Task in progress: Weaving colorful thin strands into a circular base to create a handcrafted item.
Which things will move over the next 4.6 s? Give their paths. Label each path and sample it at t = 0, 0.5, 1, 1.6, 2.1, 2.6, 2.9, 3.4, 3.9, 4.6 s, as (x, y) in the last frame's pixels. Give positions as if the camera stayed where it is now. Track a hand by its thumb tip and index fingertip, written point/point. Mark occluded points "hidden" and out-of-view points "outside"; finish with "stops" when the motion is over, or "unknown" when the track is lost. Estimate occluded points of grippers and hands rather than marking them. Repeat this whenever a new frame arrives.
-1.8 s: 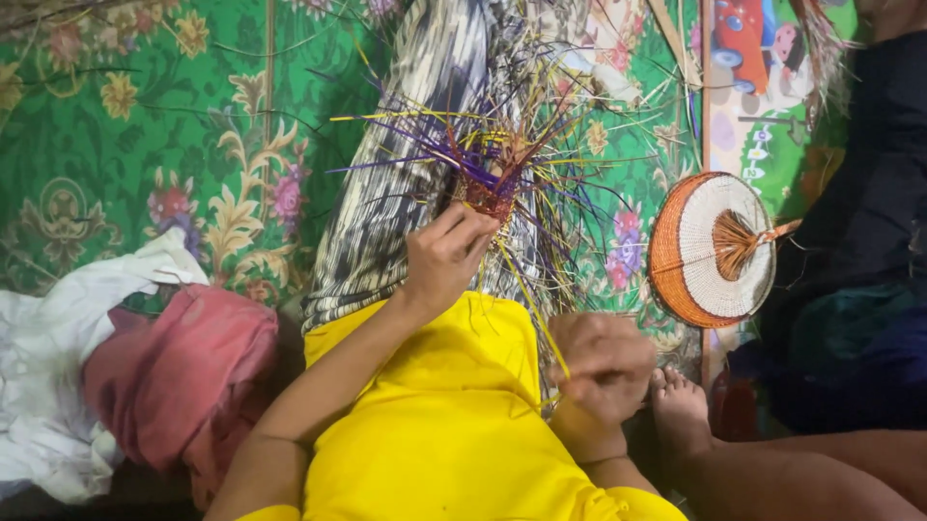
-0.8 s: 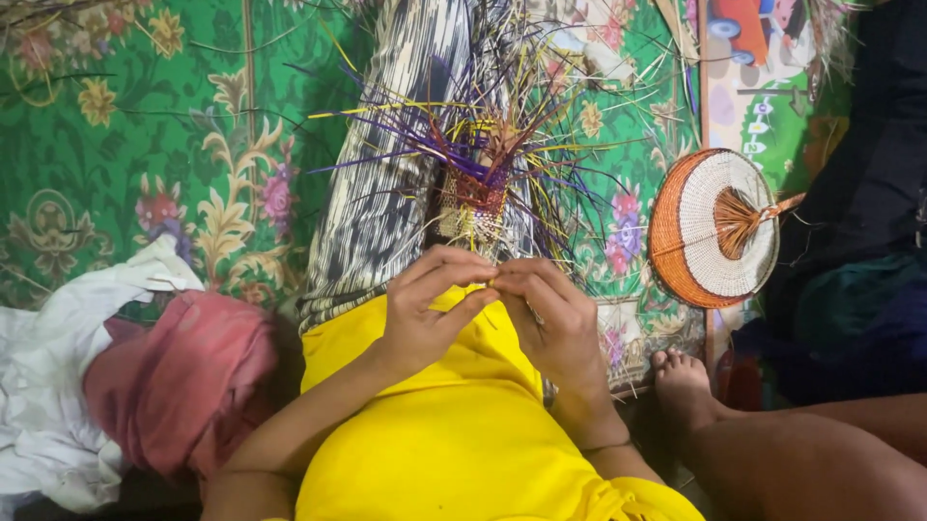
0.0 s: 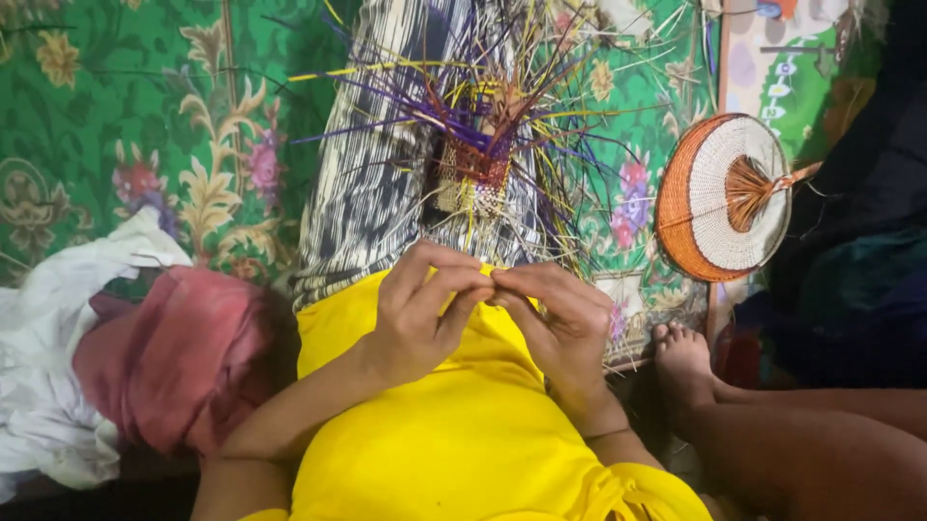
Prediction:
small woven piece with purple, red and yellow strands: (477, 148) (485, 152) (481, 157) (481, 162) (476, 160) (479, 159) (484, 161) (495, 160) (489, 158) (478, 155)
left hand: (486, 284)/(488, 284) (462, 199)/(473, 185) (463, 202)/(480, 195) (485, 151)/(469, 150) unknown
right hand: (494, 291)/(496, 278) (592, 342)/(572, 348) (561, 276)/(547, 284) (499, 210)/(488, 205) (501, 189)/(494, 164) (505, 200)/(495, 183) (503, 202)/(503, 186) (502, 205)/(500, 198) (494, 186)/(501, 180) (483, 180)/(489, 176)

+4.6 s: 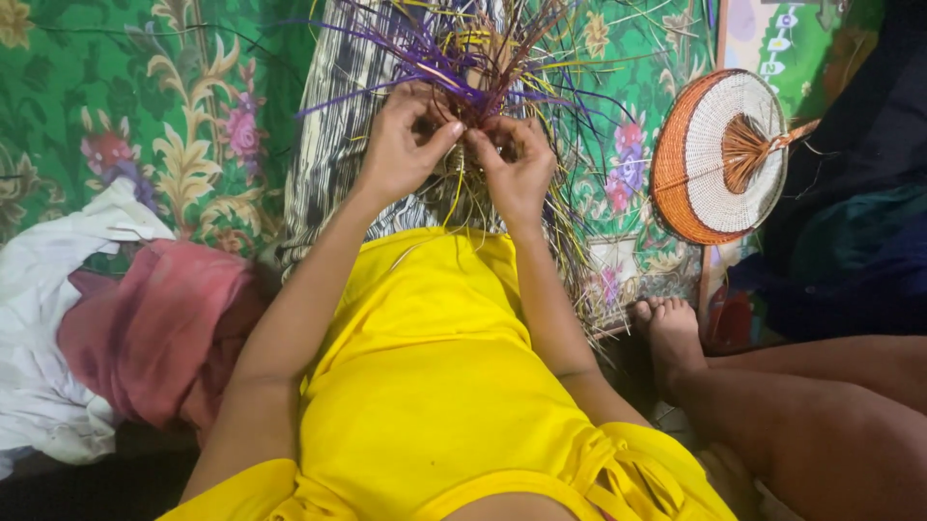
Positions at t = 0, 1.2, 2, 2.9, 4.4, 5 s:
left hand: (459, 129)/(453, 130) (448, 139)/(461, 138) (460, 140)/(456, 131) (464, 147)/(464, 134) (471, 159)/(465, 147) (457, 168)/(449, 161)
right hand: (477, 134)/(483, 129) (482, 141)/(492, 130) (469, 139)/(480, 125) (482, 166)/(489, 155) (472, 184)/(464, 182) (504, 155)/(495, 150)

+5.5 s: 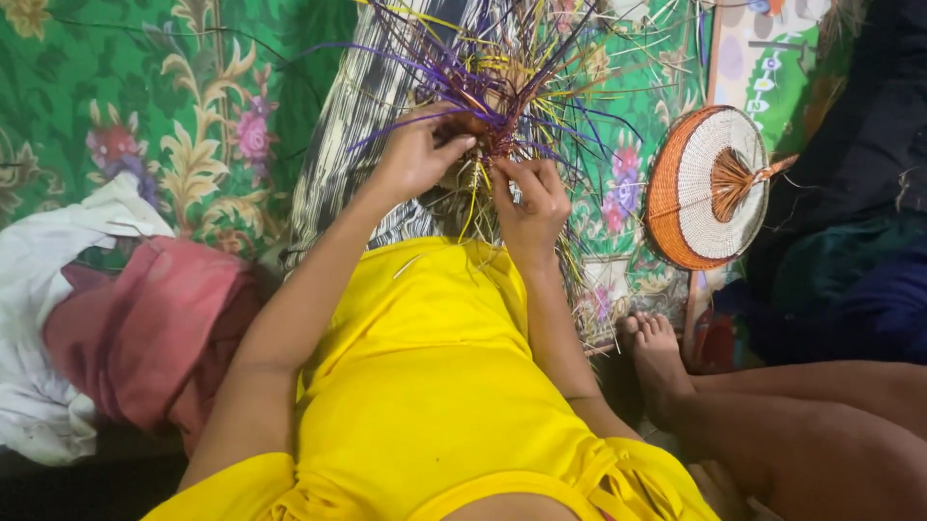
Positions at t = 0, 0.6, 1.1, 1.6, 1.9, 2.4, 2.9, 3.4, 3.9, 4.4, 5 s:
small woven piece with purple, red and yellow strands: (490, 127) (494, 124) (485, 120) (493, 128) (509, 120) (508, 120) (499, 118) (503, 123) (493, 129) (475, 115) (483, 117)
left hand: (471, 143)/(473, 125) (483, 130)/(475, 119) (461, 139)/(460, 127) (464, 152)/(472, 156) (478, 148)/(465, 155) (487, 147)/(470, 144) (471, 148)/(482, 141) (480, 139)/(489, 141) (467, 76)/(498, 78) unknown
right hand: (497, 168)/(498, 163) (492, 167)/(491, 163) (486, 163)/(485, 163) (504, 168)/(499, 161) (500, 166)/(497, 156) (493, 164)/(493, 160) (486, 161)/(489, 155) (489, 165)/(490, 167) (513, 160)/(504, 167) (502, 84)/(498, 95) (549, 67)/(543, 73)

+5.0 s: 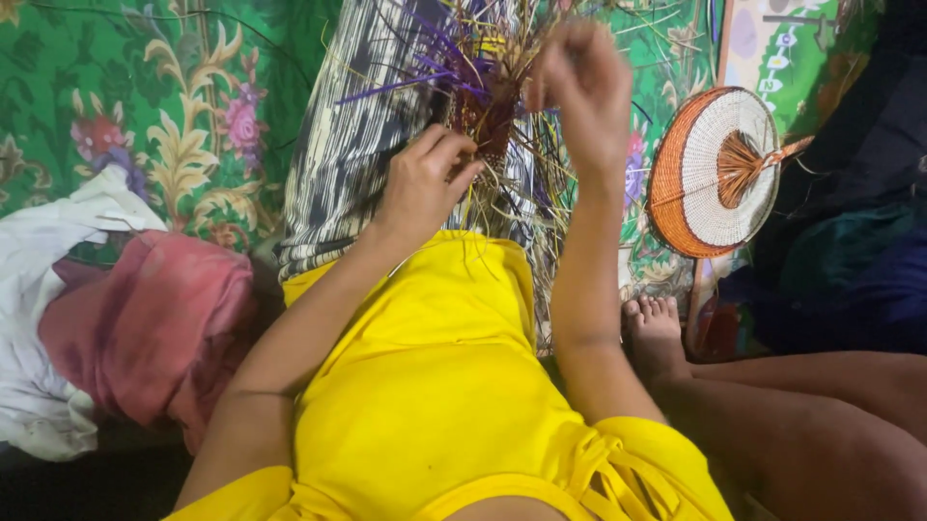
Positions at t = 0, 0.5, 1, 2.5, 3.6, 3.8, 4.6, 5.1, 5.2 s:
small woven piece with purple, red and yellow strands: (481, 107) (473, 101) (478, 103) (458, 110) (473, 105) (477, 112) (482, 110) (482, 97) (479, 98)
thin yellow weaving strand: hidden (544, 91) (545, 98) (509, 118) (521, 100) (524, 130) (527, 128) (522, 112) (515, 127)
left hand: (479, 165)/(472, 151) (466, 158)/(466, 150) (469, 156)/(464, 147) (464, 190)/(448, 191) (468, 194)/(455, 185) (444, 175)/(460, 160) (448, 140)/(456, 136) (468, 144)/(465, 131) (468, 144)/(466, 132)
right hand: (550, 55)/(543, 62) (494, 137)/(487, 142) (540, 151)/(539, 139) (467, 136)/(446, 119) (501, 57)/(494, 48) (538, 75)/(539, 47) (517, 143)/(507, 141) (488, 139)/(482, 126) (479, 143)/(478, 130)

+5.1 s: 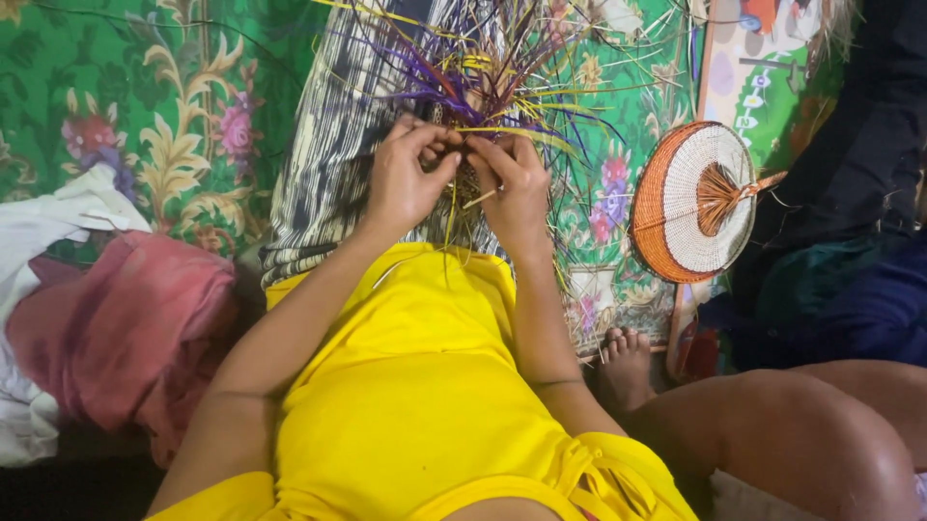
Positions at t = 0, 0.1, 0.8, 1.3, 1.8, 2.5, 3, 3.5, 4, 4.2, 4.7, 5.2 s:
small woven piece with purple, red and yellow strands: (472, 116) (469, 117) (471, 131) (471, 133) (472, 137) (472, 136) (474, 132) (469, 132) (467, 129) (467, 133) (455, 125) (452, 131)
thin yellow weaving strand: (510, 132) (503, 146) (392, 181) (371, 191) (369, 191) (342, 204) (333, 197) (331, 217) (328, 234) (334, 243) (343, 194) (492, 189)
left hand: (457, 160)/(455, 147) (458, 160)/(456, 149) (425, 144)/(439, 148) (451, 153)/(442, 156) (449, 159)/(448, 153) (462, 155)/(452, 162) (464, 158)/(459, 152) (445, 151)/(443, 150) (450, 156)/(452, 147) (453, 163)/(453, 153) (454, 161)/(451, 151) (415, 137)/(420, 149)
right hand: (477, 156)/(472, 144) (468, 159)/(468, 147) (405, 197)/(395, 197) (500, 174)/(498, 160) (487, 174)/(491, 161) (481, 165)/(492, 157) (482, 167)/(488, 156) (478, 169)/(488, 151) (475, 160)/(465, 148) (494, 173)/(485, 160) (438, 152)/(443, 142) (495, 125)/(495, 121)

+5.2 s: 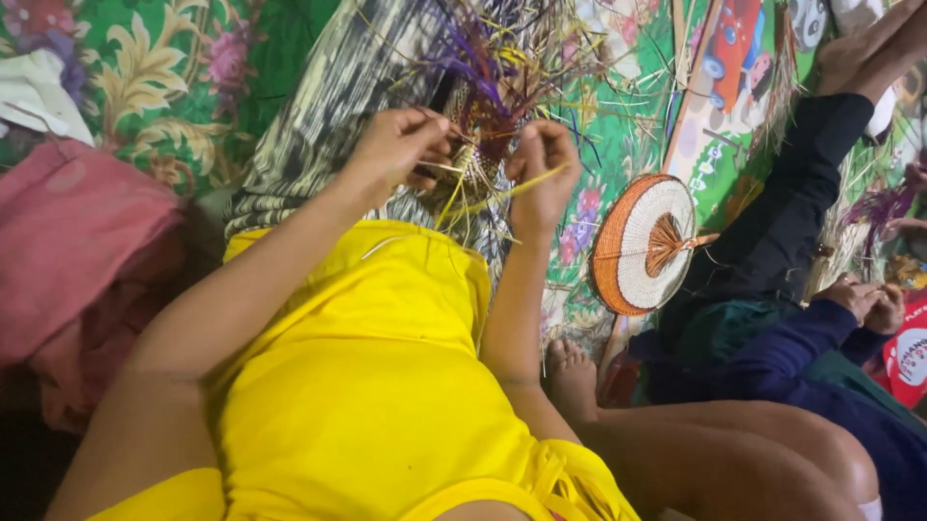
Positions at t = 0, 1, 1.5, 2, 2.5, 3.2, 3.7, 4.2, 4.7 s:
small woven piece with purple, red and yellow strands: (485, 127) (467, 128) (471, 134) (473, 127) (476, 124) (474, 112) stops
thin yellow weaving strand: (510, 192) (568, 98) (525, 94) (517, 100) (535, 98) (541, 90) (538, 90) (536, 94) (538, 98)
left hand: (447, 123)/(446, 137) (455, 173)/(422, 160) (455, 197)/(447, 216) (449, 210)/(442, 216) (459, 193)/(454, 196) (460, 193)/(451, 199) (464, 190)/(457, 195) (460, 180)/(455, 192) (469, 180)/(459, 195)
right hand: (528, 132)/(529, 128) (708, 1)/outside outside unknown

